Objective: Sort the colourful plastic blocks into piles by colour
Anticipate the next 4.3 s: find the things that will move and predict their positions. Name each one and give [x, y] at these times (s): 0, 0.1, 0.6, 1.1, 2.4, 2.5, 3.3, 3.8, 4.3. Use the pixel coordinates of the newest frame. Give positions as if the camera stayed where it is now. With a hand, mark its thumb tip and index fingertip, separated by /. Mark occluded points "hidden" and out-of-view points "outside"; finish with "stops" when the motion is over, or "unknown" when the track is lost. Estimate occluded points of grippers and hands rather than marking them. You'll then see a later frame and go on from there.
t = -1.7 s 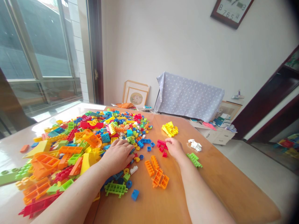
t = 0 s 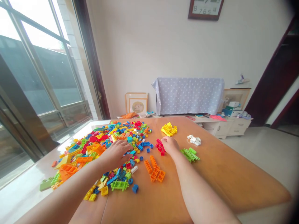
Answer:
flat yellow brick: hidden hidden hidden hidden hidden hidden [130, 141] [131, 145] [122, 141]
left hand: [131, 155]/[134, 150] [131, 154]/[133, 150] [134, 147]/[136, 143] [134, 152]/[136, 148] [118, 145]/[119, 139] [116, 146]/[117, 142] [133, 144]/[133, 139] [136, 148]/[136, 147] [125, 139]/[126, 138]
right hand: [162, 140]/[162, 141] [162, 140]/[162, 142] [162, 140]/[161, 141] [154, 143]/[153, 139] unknown

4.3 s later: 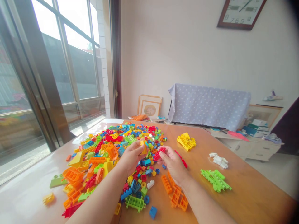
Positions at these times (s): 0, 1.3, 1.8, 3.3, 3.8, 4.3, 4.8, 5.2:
flat yellow brick: [144, 148] [179, 134] [186, 142] [185, 141] [185, 141] [185, 141] [185, 141] hidden
small red brick: [162, 151] [182, 169] [182, 169] [182, 169] [182, 169] [182, 169] [182, 169] hidden
long red brick: hidden [148, 159] [148, 159] hidden [169, 145] [184, 149] [178, 155] [179, 156]
left hand: [146, 146]/[145, 143] [145, 155]/[146, 149] [141, 158]/[142, 149] unknown
right hand: [160, 152]/[159, 149] [182, 136]/[184, 137] [191, 136]/[191, 138] [167, 153]/[165, 150] [172, 151]/[171, 148] [184, 154]/[185, 156] [182, 153]/[180, 153] [168, 159]/[167, 154]

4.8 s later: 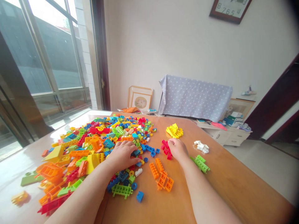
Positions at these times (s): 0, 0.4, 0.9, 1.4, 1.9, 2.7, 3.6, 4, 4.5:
bunch of blue bricks: [150, 149] [150, 149] [150, 149] [150, 149] [150, 149] [150, 147] [144, 145] [143, 145] [150, 140]
left hand: [139, 159]/[138, 152] [129, 151]/[132, 150] [129, 145]/[132, 145] [133, 159]/[138, 153] [133, 155]/[136, 153] [135, 156]/[141, 152] [126, 150]/[129, 151] stops
right hand: [169, 142]/[168, 143] [156, 148]/[155, 144] [152, 150]/[153, 146] [152, 150]/[154, 145] [151, 154]/[153, 152] [151, 151]/[152, 148] [141, 149]/[146, 142] [144, 150]/[145, 146] [147, 145]/[147, 143]

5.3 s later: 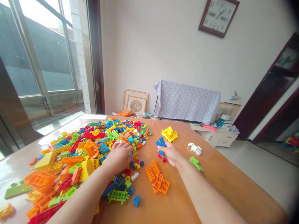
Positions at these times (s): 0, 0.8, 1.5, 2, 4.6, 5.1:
bunch of blue bricks: [161, 143] [149, 139] [143, 150] stops
small white brick: hidden hidden [136, 130] hidden hidden [139, 138]
left hand: [133, 155]/[134, 153] [135, 155]/[134, 153] [138, 147]/[140, 136] [135, 148]/[136, 139] [121, 143]/[118, 139] [122, 142]/[118, 139]
right hand: [157, 147]/[159, 145] [148, 144]/[149, 142] [147, 130]/[149, 132] unknown

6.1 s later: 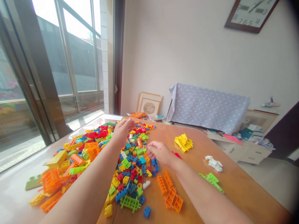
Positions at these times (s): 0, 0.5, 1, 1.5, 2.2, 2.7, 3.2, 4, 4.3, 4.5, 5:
bunch of blue bricks: [155, 163] [155, 163] [155, 163] [152, 156] [150, 150] [154, 147] [161, 138] [158, 142] stops
left hand: [132, 119]/[134, 123] [126, 111]/[132, 115] [130, 126]/[132, 128] [148, 146]/[147, 148] [147, 162]/[149, 163] [148, 160]/[148, 162] stops
right hand: [147, 149]/[147, 151] [121, 197]/[115, 179] [164, 152]/[163, 149] [153, 163]/[153, 153] [150, 154]/[150, 144] [154, 153]/[155, 152] [160, 141]/[161, 142] [160, 140]/[162, 141] [164, 151]/[165, 150] [167, 159]/[165, 155] [153, 162]/[156, 160]

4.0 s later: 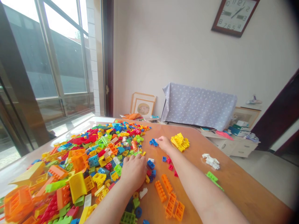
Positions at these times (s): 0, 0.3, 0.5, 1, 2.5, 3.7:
blue plastic brick: [150, 165] [150, 165] [150, 165] [150, 164] [154, 143] [154, 143]
left hand: [144, 166]/[145, 165] [145, 166]/[145, 166] [145, 165]/[145, 166] [144, 165]/[144, 165] [148, 179]/[154, 172] [138, 166]/[140, 165]
right hand: [156, 141]/[158, 142] [161, 153]/[162, 152] [165, 161]/[162, 157] [150, 167]/[153, 164] unknown

